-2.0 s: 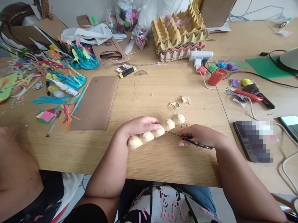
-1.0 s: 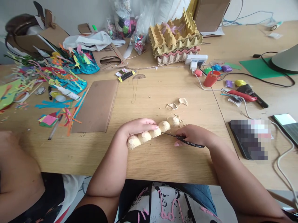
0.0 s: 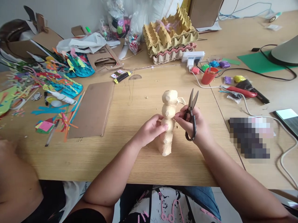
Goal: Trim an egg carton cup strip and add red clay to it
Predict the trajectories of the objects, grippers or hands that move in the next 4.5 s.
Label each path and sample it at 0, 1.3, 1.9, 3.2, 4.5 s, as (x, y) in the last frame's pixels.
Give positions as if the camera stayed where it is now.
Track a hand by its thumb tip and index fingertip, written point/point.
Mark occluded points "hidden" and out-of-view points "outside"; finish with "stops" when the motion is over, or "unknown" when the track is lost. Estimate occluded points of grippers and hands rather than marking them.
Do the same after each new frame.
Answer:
yellow egg carton cup strip: (168, 124) (162, 124) (163, 126) (172, 129) (165, 138)
black-handled scissors: (190, 114) (179, 123) (178, 121) (193, 114) (178, 121)
left hand: (170, 124)/(168, 121) (158, 117)/(167, 121) (160, 119)/(169, 120) (172, 127)/(172, 125) (163, 120)/(170, 116)
right hand: (174, 117)/(182, 111) (171, 124)/(173, 118) (172, 122)/(174, 118) (175, 120)/(182, 113) (174, 122)/(174, 117)

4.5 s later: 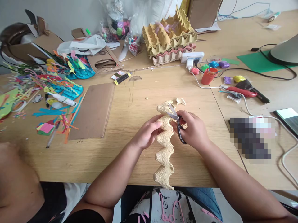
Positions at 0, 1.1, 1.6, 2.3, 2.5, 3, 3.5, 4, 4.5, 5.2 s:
yellow egg carton cup strip: (165, 139) (161, 131) (161, 131) (168, 134) (153, 119) (146, 103) (143, 98) (141, 98) (139, 99) (138, 100)
black-handled scissors: (178, 122) (183, 124) (190, 113) (204, 109) (198, 111) (178, 126) (175, 132) (172, 129) stops
left hand: (163, 121)/(170, 117) (159, 118)/(158, 110) (166, 125)/(162, 112) (154, 116)/(171, 124) (145, 111)/(153, 104) (153, 112)/(152, 103) (151, 114)/(146, 99) (151, 113)/(144, 98) (151, 114)/(143, 99) (151, 116)/(141, 97)
right hand: (174, 123)/(174, 118) (172, 125)/(178, 126) (178, 114)/(182, 112) (193, 108)/(196, 103) (190, 111)/(192, 105) (162, 133)/(169, 123) (164, 132)/(171, 134) (163, 132)/(171, 131) stops

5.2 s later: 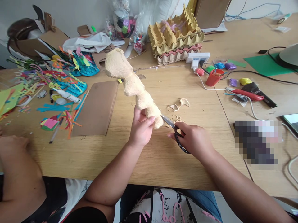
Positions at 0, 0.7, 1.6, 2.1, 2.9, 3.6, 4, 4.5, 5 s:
yellow egg carton cup strip: (143, 99) (146, 99) (152, 100) (153, 102) (166, 112) (173, 122) stops
black-handled scissors: (176, 130) (181, 128) (180, 136) (176, 136) (183, 142) (183, 145) (182, 144) stops
left hand: (155, 116)/(145, 97) (155, 114)/(148, 98) (155, 115)/(156, 102) (153, 112)/(156, 103) (158, 118)/(162, 110) (165, 127)/(171, 120) stops
right hand: (167, 131)/(175, 130) (170, 128)/(176, 126) (168, 140)/(177, 141) (164, 138)/(174, 140) (172, 149)/(186, 146) (172, 150)/(184, 149) (172, 150)/(185, 148) (173, 150)/(184, 147) (172, 147)/(182, 146)

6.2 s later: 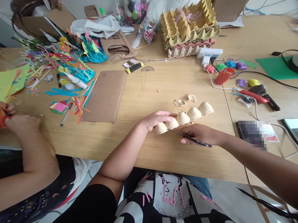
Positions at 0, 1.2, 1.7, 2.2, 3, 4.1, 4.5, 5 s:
yellow egg carton cup strip: (183, 118) (180, 120) (172, 102) (180, 84) (177, 89) (180, 94) (183, 95) (186, 99)
black-handled scissors: (188, 137) (185, 139) (191, 137) (193, 106) stops
left hand: (174, 120)/(179, 117) (174, 121)/(178, 118) (166, 106)/(168, 101) (177, 92)/(175, 86) (177, 100)/(171, 91) (189, 112)/(178, 99) (176, 102)/(177, 99) (173, 98)/(177, 96)
right hand: (179, 142)/(190, 141) (178, 141)/(189, 141) (181, 143)/(189, 143) (179, 106)/(185, 102) (182, 106)/(188, 105) (184, 105)/(186, 104) (185, 107)/(186, 104) (191, 105)/(185, 105)

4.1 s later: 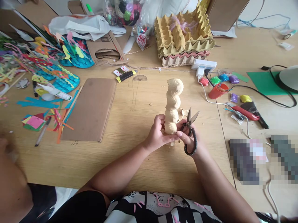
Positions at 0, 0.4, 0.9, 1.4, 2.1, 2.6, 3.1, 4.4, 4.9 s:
yellow egg carton cup strip: (172, 115) (176, 117) (179, 120) (174, 121) (167, 117) (167, 118) (168, 124) (168, 128) (166, 129)
black-handled scissors: (189, 128) (189, 129) (187, 130) (183, 129) (185, 129) (176, 131) (179, 129) (186, 125) (189, 125)
left hand: (181, 138)/(170, 120) (168, 126)/(169, 118) (165, 119)/(169, 115) (167, 123)/(172, 115) (171, 124)/(168, 114) (168, 123)/(170, 116) (166, 117)/(172, 127) (168, 119)/(175, 127) (166, 121)/(175, 128)
right hand: (176, 131)/(178, 125) (177, 131)/(178, 124) (183, 130)/(178, 127) (181, 130)/(173, 128) (173, 130)/(180, 122) (171, 135)/(172, 124) (175, 133)/(177, 125) (187, 124)/(182, 120) (192, 124)/(187, 120)

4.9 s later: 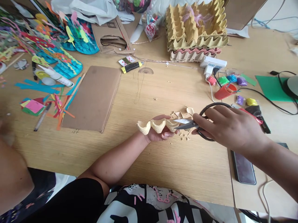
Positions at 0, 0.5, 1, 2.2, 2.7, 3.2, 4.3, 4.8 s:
yellow egg carton cup strip: (170, 126) (171, 127) (170, 127) (164, 116) (162, 118) (159, 120) (158, 122) (157, 122)
black-handled scissors: (196, 123) (196, 124) (196, 124) (187, 132) (181, 134) stops
left hand: (171, 117)/(180, 125) (171, 118)/(179, 125) (171, 119)/(179, 127) (169, 112)/(169, 111) unknown
right hand: (199, 122)/(194, 117) (202, 122)/(196, 122) (202, 122)/(198, 122) (178, 131)/(181, 126) (178, 134)/(181, 131) stops

